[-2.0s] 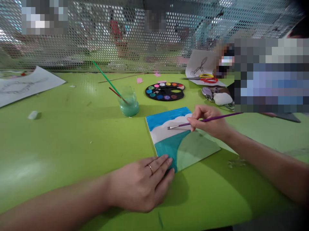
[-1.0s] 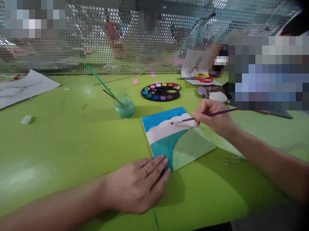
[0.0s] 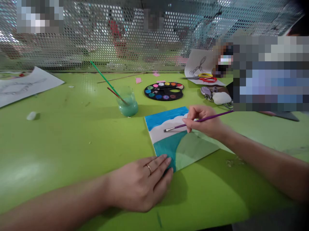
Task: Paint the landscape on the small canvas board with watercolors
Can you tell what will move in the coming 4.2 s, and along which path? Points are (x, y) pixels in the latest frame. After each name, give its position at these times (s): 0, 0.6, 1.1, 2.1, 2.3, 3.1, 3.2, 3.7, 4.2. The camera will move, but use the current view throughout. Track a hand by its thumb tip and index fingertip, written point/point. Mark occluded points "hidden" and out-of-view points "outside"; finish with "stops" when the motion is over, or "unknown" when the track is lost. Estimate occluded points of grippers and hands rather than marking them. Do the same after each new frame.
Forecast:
purple-handled paintbrush: (198, 121) (241, 117) (212, 117) (230, 118) (244, 116) (178, 77) (178, 77) (176, 81) (176, 82)
right hand: (182, 120)/(193, 123) (215, 117)/(229, 117) (197, 116)/(212, 117) (207, 118)/(221, 118) (219, 113)/(232, 116) (173, 79)/(171, 78) (173, 79)/(171, 79) (172, 83)/(167, 83) (172, 83)/(168, 83)

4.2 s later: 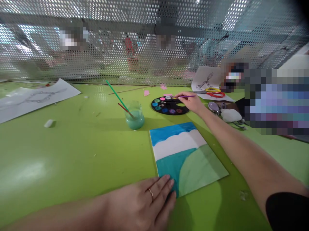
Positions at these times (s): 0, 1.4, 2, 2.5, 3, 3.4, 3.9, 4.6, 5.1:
purple-handled paintbrush: (183, 97) (213, 191) (218, 186) (220, 188) (231, 189) (234, 189) (235, 187) (240, 183) (233, 182)
left hand: (165, 217)/(175, 197) (170, 222)/(180, 201) (170, 225)/(181, 201) (168, 225)/(179, 202) (167, 224)/(179, 201) (166, 224)/(179, 202) (168, 222)/(180, 201) (168, 225)/(178, 203) (169, 224)/(178, 204)
right hand: (179, 98)/(175, 98) (206, 189)/(207, 203) (214, 180)/(224, 195) (216, 179)/(227, 196) (222, 178)/(235, 197) (223, 180)/(237, 200) (225, 176)/(237, 195) (231, 172)/(238, 188) (227, 173)/(237, 189)

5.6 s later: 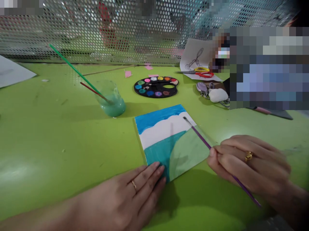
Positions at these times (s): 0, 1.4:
purple-handled paintbrush: (218, 157) (223, 137)
right hand: (209, 150)/(217, 164) (221, 131)/(229, 143)

